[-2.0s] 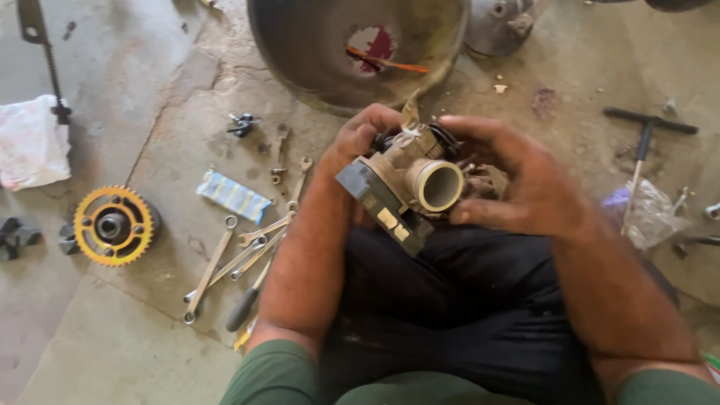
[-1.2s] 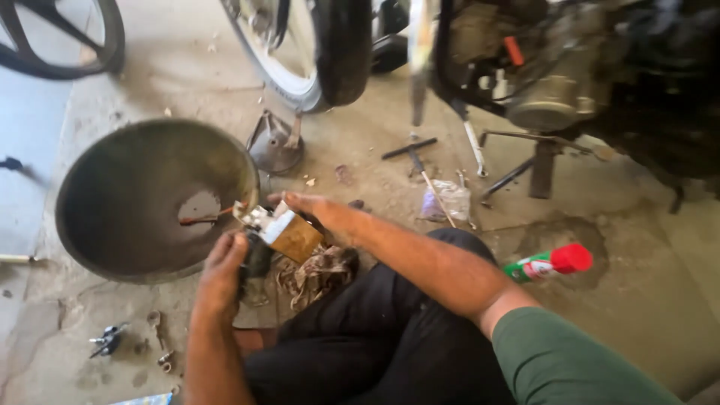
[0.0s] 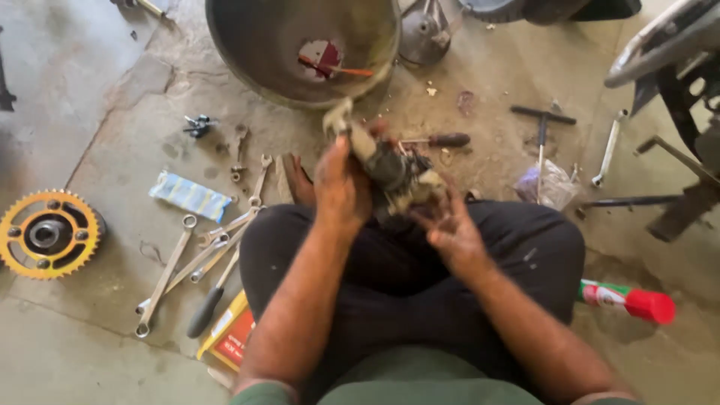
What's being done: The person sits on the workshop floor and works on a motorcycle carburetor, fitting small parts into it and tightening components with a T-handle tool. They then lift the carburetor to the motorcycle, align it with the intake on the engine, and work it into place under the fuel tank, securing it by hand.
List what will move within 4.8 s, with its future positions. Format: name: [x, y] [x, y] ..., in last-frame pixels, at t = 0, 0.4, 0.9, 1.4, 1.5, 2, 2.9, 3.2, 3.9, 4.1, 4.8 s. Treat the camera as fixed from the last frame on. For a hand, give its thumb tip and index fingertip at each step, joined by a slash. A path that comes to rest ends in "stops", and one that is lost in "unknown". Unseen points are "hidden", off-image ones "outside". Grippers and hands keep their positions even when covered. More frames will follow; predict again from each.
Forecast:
carburetor body with intake flange: [385, 169] [387, 45] [254, 24] [236, 54] [249, 60] [305, 74] [335, 101] [367, 115] [372, 117] [371, 115] [364, 111]
small black fuel injector: [199, 126] [199, 126] [154, 71] [355, 132] [415, 131] [420, 127] [431, 116] [486, 185] [471, 140] [438, 157] hidden
stained cloth rag: [425, 200] [387, 164] [322, 138] [322, 138] [322, 138] [385, 168] [417, 176] stops
left hand: [345, 136]/[366, 118] [383, 38]/[357, 23] [190, 36]/[207, 17] [187, 80]/[202, 61] [202, 78]/[214, 58] [257, 75]/[251, 57] [310, 76]/[304, 56] [359, 92]/[346, 66] [362, 96]/[349, 71] [359, 98]/[346, 75] [352, 93]/[338, 68]
right hand: [439, 232]/[450, 170] [385, 178]/[382, 167] [215, 108]/[197, 83] [371, 144]/[365, 126] [428, 140]/[420, 125] [417, 157]/[419, 151] [458, 116]/[445, 95] [512, 181]/[490, 160] [488, 166]/[500, 104] [464, 180]/[469, 126] [555, 325]/[540, 346]

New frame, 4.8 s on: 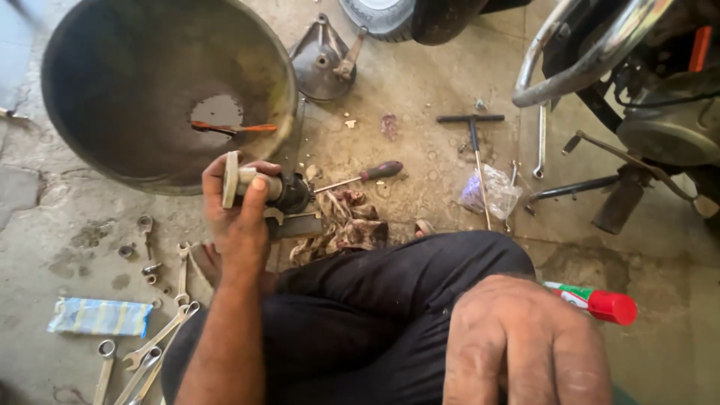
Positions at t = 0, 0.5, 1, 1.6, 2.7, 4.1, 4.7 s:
carburetor body with intake flange: [281, 195] [281, 199] [279, 197] [280, 198] [322, 228] [320, 262] [321, 265]
small black fuel injector: hidden hidden hidden hidden [341, 167] [322, 200] [318, 217]
left hand: [263, 180]/[238, 156] [261, 182]/[236, 158] [258, 183]/[233, 159] [254, 181]/[231, 160] [265, 176]/[280, 157] [287, 191]/[313, 179] [295, 195]/[309, 184]
right hand: outside outside outside outside [349, 177]/[346, 139] [336, 209]/[331, 195] [333, 226]/[329, 214]

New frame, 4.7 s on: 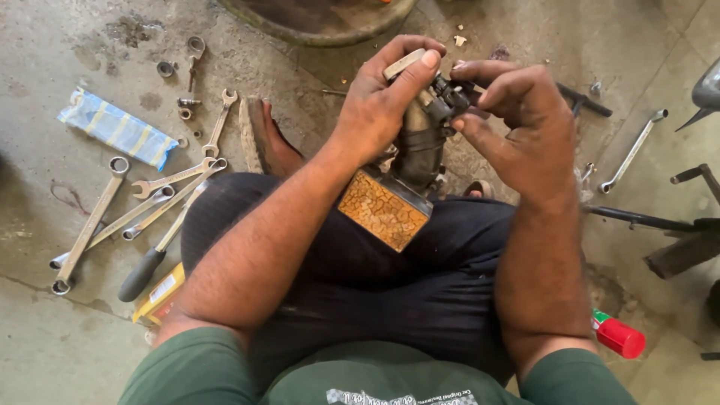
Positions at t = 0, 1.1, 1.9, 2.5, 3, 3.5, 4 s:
carburetor body with intake flange: [412, 158] [424, 166] [432, 161] [453, 151] [447, 155] [465, 148] [464, 161]
small black fuel injector: [448, 99] [455, 116] [465, 109] [476, 115] [470, 120] [483, 103] [480, 100]
left hand: [430, 61]/[443, 57] [445, 77]/[457, 74] [443, 75]/[454, 64] [448, 90]/[461, 70] [459, 97]/[462, 80] [482, 145]/[454, 43] [473, 120]/[450, 54]
right hand: [456, 118]/[467, 100] [464, 140]/[474, 99] [463, 139]/[481, 76] [464, 149]/[499, 76] [465, 143]/[490, 86] [469, 132]/[507, 67] [474, 138]/[517, 43]

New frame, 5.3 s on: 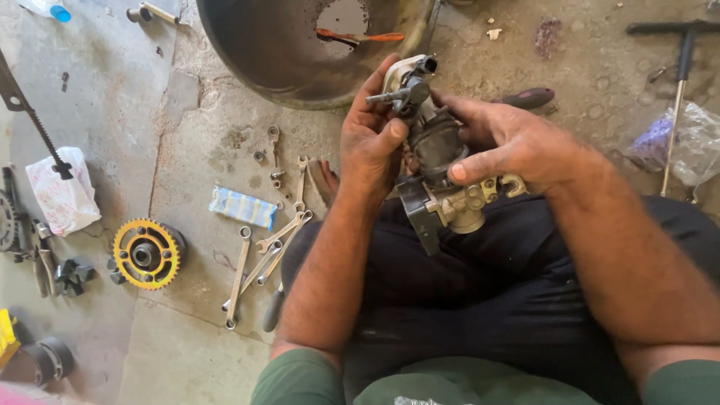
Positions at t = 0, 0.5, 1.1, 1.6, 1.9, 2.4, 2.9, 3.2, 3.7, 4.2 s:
carburetor body with intake flange: [439, 155] [449, 142] [294, 99] [322, 93] [367, 116] [379, 115] [374, 119] [375, 117] [366, 111] [351, 114]
small black fuel injector: [409, 92] [412, 76] [217, 67] [256, 57] [315, 62] [352, 59] [354, 64] [357, 62] [345, 56] [325, 65]
left hand: [395, 126]/[393, 58] [405, 102]/[403, 73] [221, 95]/[254, 64] [261, 78]/[268, 65] [307, 84]/[315, 65] [338, 88]/[336, 55] [341, 92]/[334, 60] [344, 91]/[335, 59] [343, 89]/[323, 62] [320, 88]/[310, 71]
right hand: [458, 176]/[422, 101] [472, 130]/[451, 100] [590, 8]/[587, 7] [583, 52]/[588, 51] outside [377, 91]/[368, 81] [367, 93]/[361, 86] [368, 88]/[371, 83] [349, 89]/[358, 76] [335, 92]/[341, 63]

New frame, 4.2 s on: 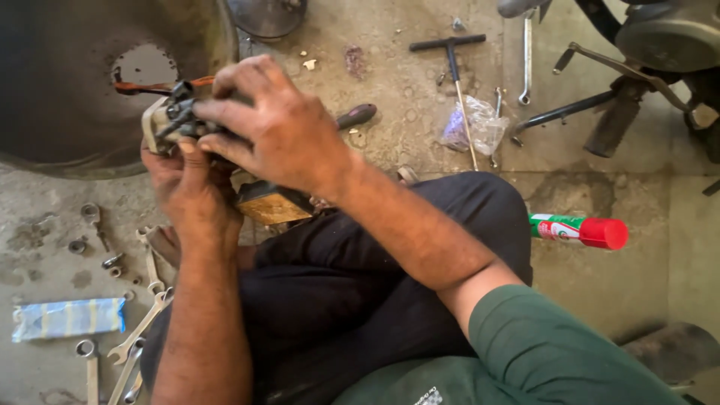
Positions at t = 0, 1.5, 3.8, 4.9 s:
carburetor body with intake flange: [225, 163] [220, 132] [268, 157] [150, 193]
small black fuel injector: [183, 113] [142, 92] [215, 106] hidden
T-handle socket wrench: [459, 90] [379, 45] hidden [281, 81]
left hand: [182, 138]/[162, 120] [143, 120]/[136, 103] [209, 134]/[197, 117] [86, 208]/[92, 178]
right hand: [205, 140]/[208, 109] [371, 22]/[376, 47] unknown

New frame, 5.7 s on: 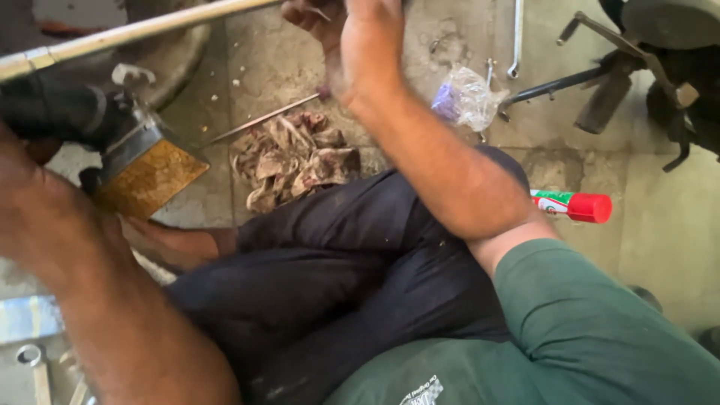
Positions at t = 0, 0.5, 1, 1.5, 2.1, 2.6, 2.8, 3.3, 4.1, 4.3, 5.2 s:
carburetor body with intake flange: [101, 135] [103, 124] [103, 117] [133, 123] [144, 96] [173, 79] [170, 95] [152, 128] [135, 133] stops
small black fuel injector: hidden hidden hidden hidden hidden [73, 14] [90, 56] [68, 99] [83, 113] [83, 117] [80, 111]
T-handle socket wrench: [197, 16] outside outside outside outside outside outside [329, 46] [328, 83] [326, 90] [330, 80]
right hand: outside outside outside outside outside outside outside [428, 15]/outside [417, 50]/[406, 64] [416, 56]/[405, 69] [419, 42]/[409, 55]

